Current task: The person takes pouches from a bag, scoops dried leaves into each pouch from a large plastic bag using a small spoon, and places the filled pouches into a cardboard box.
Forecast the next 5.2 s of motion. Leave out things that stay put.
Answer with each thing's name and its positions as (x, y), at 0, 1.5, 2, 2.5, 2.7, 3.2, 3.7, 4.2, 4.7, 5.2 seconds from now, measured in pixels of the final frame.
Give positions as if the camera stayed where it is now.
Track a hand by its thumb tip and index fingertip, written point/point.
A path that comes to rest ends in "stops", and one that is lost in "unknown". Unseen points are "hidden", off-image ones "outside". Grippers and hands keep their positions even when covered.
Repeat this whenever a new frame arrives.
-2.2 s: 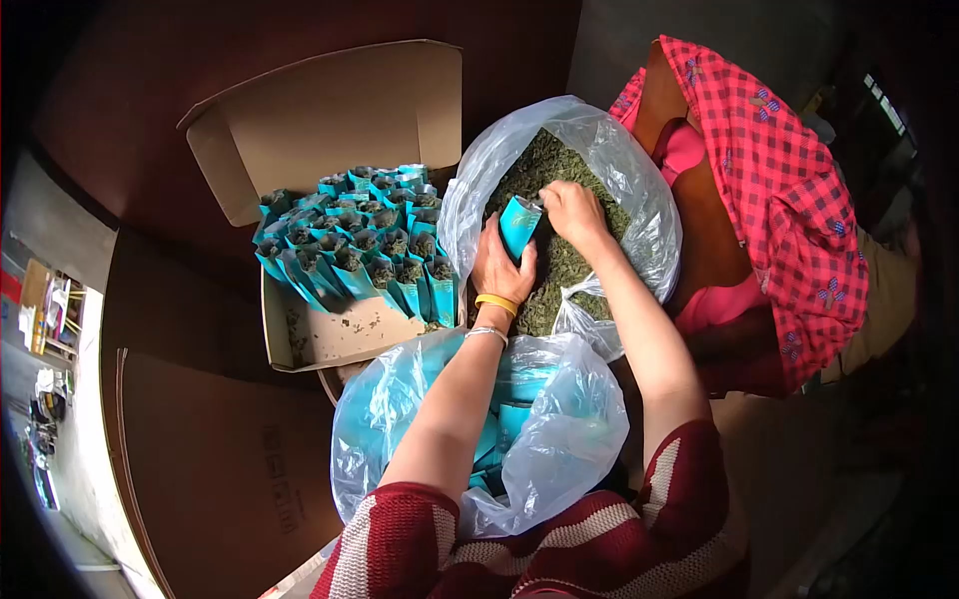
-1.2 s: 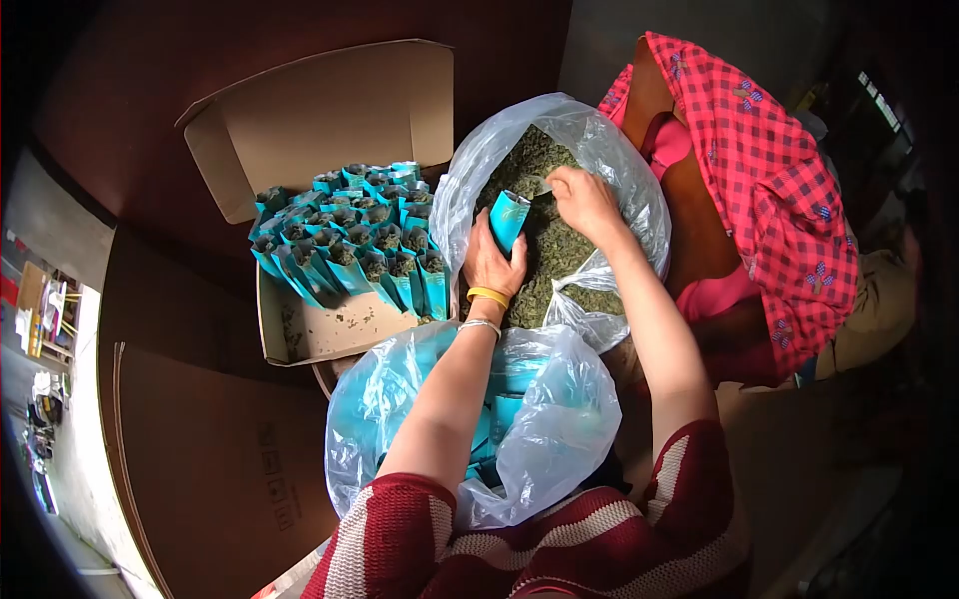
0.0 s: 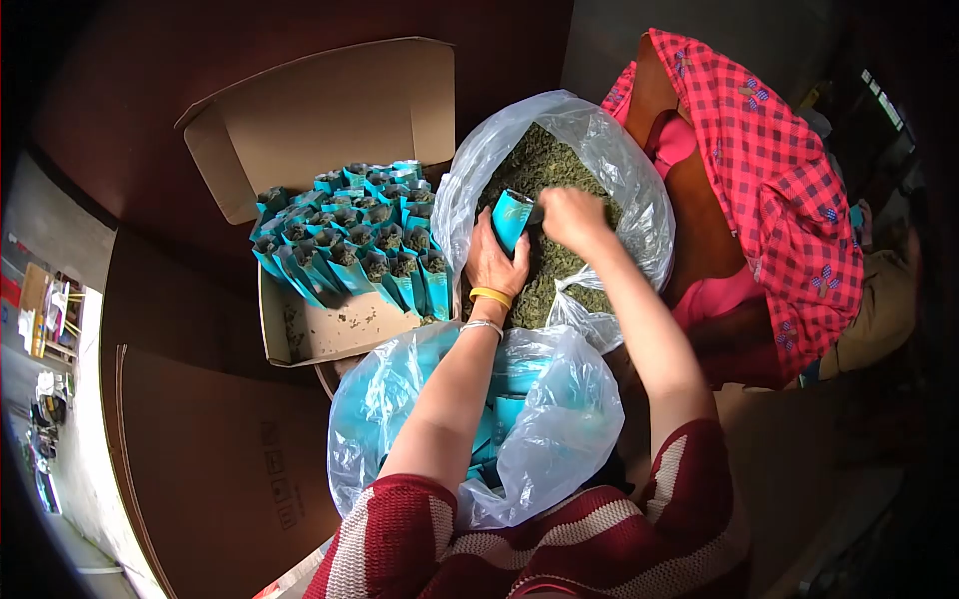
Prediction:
clear plastic spoon: (535, 214) (529, 212) (527, 190) (509, 215) (517, 217) (528, 252) (548, 229) (565, 247) (558, 262) (555, 266)
teal foil pouch: (511, 217) (506, 216) (506, 220) (505, 231) (514, 229) (519, 244) (533, 219) (351, 248) (350, 283) (363, 282)
left hand: (524, 236)/(484, 208) (520, 233)/(481, 208) (521, 236)/(480, 209) (527, 241)/(481, 208) (531, 243)/(487, 207) (541, 252)/(505, 221) (547, 247)/(509, 217) (377, 266)/(346, 250) (366, 295)/(338, 286) (383, 301)/(350, 299)
right hand: (549, 205)/(545, 202) (543, 215)/(543, 212) (554, 183)/(547, 176) (525, 231)/(518, 225) (541, 225)/(541, 216) (549, 272)/(540, 262) (578, 250)/(558, 232) (595, 269)/(586, 251) (587, 282)/(578, 266) (584, 284)/(572, 270)

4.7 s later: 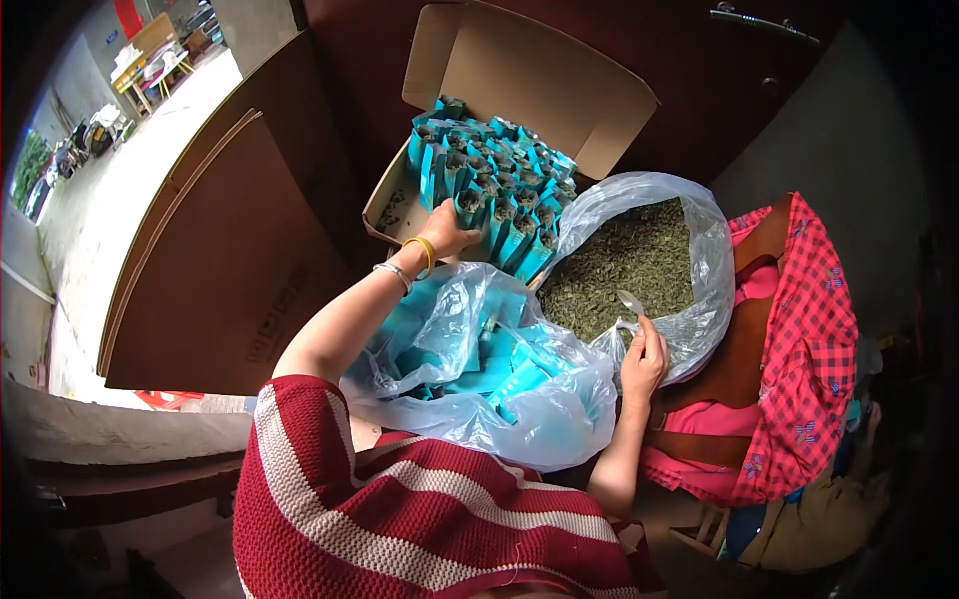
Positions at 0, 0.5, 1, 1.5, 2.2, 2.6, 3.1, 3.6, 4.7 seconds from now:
clear plastic spoon: (632, 304) (628, 305) (626, 305) (627, 306) (628, 308) (629, 308) (657, 299) (640, 293) (640, 270)
teal foil pouch: hidden hidden hidden hidden (578, 307) (609, 275) (637, 277) (623, 290) (608, 263)
left hand: (476, 227)/(458, 205) (487, 239)/(461, 221) (469, 237)/(451, 226) (495, 400)/(508, 371) (583, 346)/(604, 283) (612, 313)/(632, 254) (635, 291)/(654, 230) (619, 311)/(629, 250) (616, 279)/(602, 250)
right hand: (642, 332)/(644, 316) (639, 332)/(638, 316) (639, 331)/(639, 317) (636, 334)/(636, 318) (639, 337)/(638, 321) (638, 337)/(639, 322) (670, 330)/(671, 316) (651, 311)/(651, 298) (652, 284)/(653, 276)

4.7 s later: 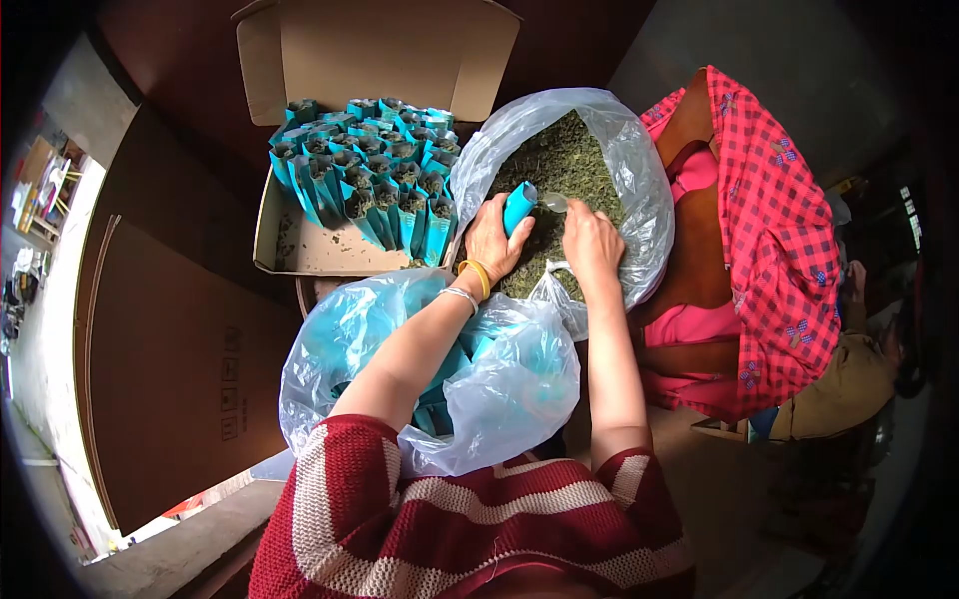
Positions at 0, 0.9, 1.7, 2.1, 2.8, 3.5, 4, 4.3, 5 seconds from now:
clear plastic spoon: (556, 202) (555, 214) (556, 199) (563, 185) (551, 195) (536, 207) (544, 218) (555, 202) (567, 184)
teal foil pouch: (518, 207) (520, 205) (519, 205) (519, 205) (539, 222) (525, 210) (530, 222) (525, 218) (523, 212)
left hand: (532, 220)/(507, 195) (534, 224)/(503, 195) (531, 223)/(502, 196) (530, 223)/(503, 196) (548, 238)/(537, 198) (526, 227)/(508, 178) (545, 240)/(520, 206) (541, 235)/(517, 205) (533, 227)/(509, 201)
right hand: (574, 213)/(572, 203) (569, 214)/(569, 208) (574, 211)/(571, 198) (585, 203)/(579, 191) (564, 221)/(559, 216) (548, 216)/(544, 211) (566, 227)/(559, 220) (577, 215)/(574, 207) (592, 197)/(587, 187)

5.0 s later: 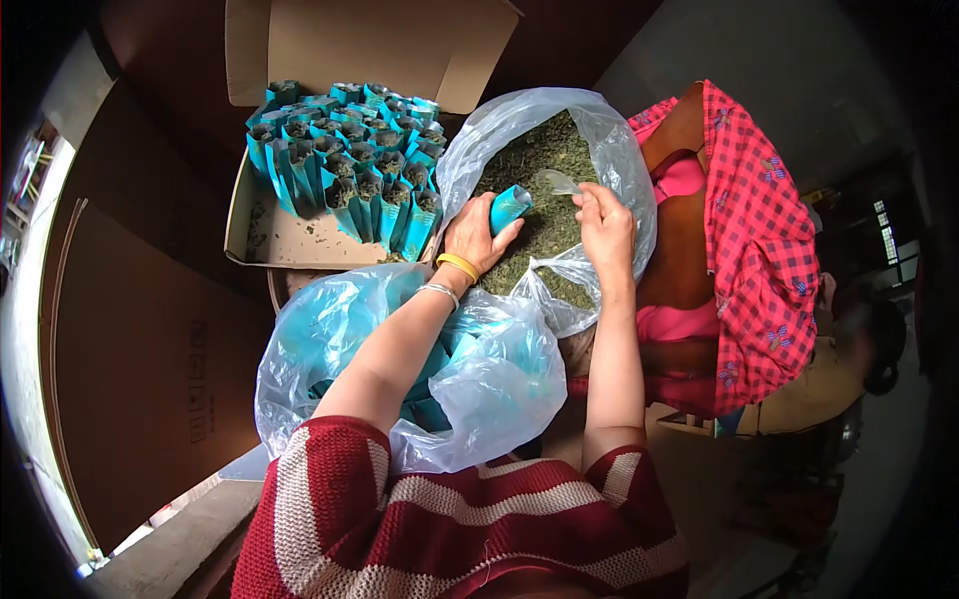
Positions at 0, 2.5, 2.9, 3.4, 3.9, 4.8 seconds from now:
clear plastic spoon: (556, 183) (563, 188) (548, 217) (564, 190) (527, 211) hidden
right hand: (581, 198)/(576, 187) (584, 203)/(579, 193) (562, 217)/(560, 208) (584, 203)/(578, 195) (545, 211)/(539, 209) (542, 221)/(541, 220)

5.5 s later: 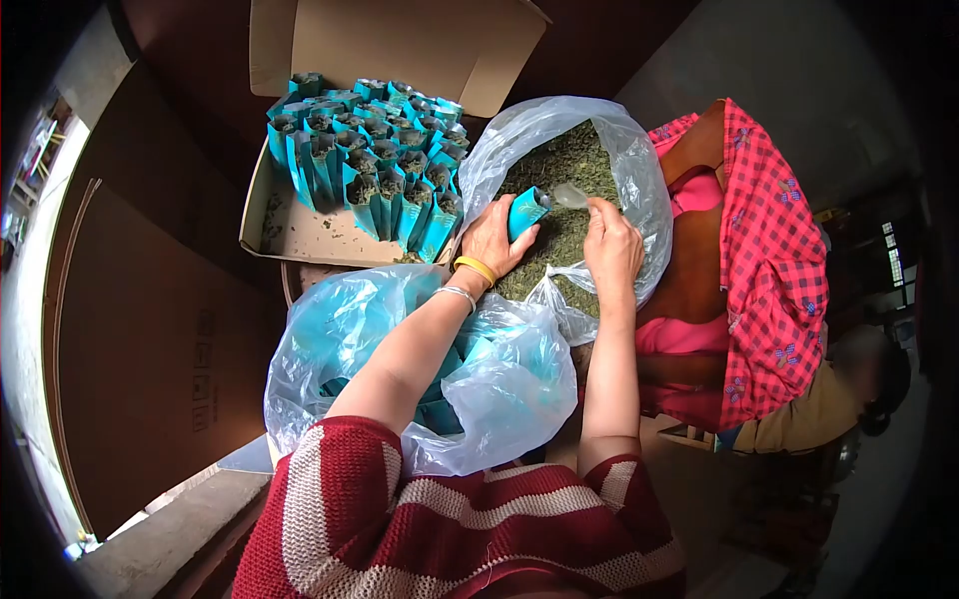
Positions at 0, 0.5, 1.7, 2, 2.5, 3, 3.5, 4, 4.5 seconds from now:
clear plastic spoon: (571, 196) (555, 219) (572, 197) (564, 218) (565, 215) (542, 198) (536, 202) (543, 236) (575, 199)
right hand: (589, 211)/(588, 204) (579, 222)/(573, 216) (602, 211)/(596, 202) (588, 218)/(586, 211) (589, 221)/(583, 214) (567, 207)/(561, 199) (552, 222)/(542, 210) (569, 233)/(566, 228) (600, 216)/(594, 206)

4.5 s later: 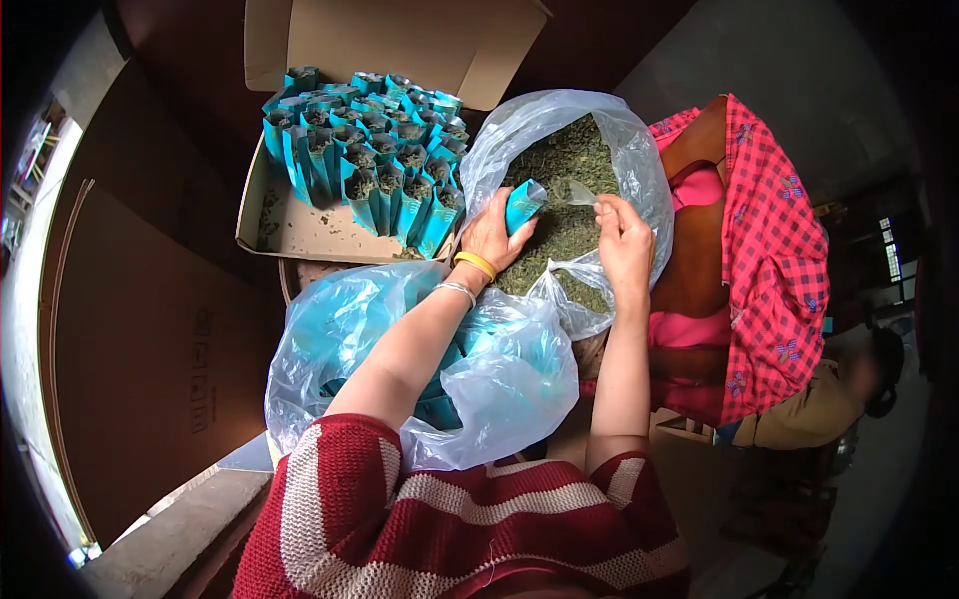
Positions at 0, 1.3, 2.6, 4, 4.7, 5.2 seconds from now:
clear plastic spoon: (577, 193) (550, 190) (571, 239) (561, 236) stops
teal foil pouch: (361, 199) (361, 199) (361, 199) (361, 199) (348, 226) (307, 224)
teal foil pouch: (523, 205) (521, 206) (416, 128) (333, 191) stops
left hand: (532, 224)/(508, 190) (532, 224)/(508, 189) (450, 137)/(413, 105) (423, 291)/(425, 275) (343, 247)/(319, 210) (306, 237)/(287, 216)
right hand: (602, 210)/(596, 200) (581, 206)/(577, 195) (595, 263)/(591, 253) (585, 259)/(582, 249) stops

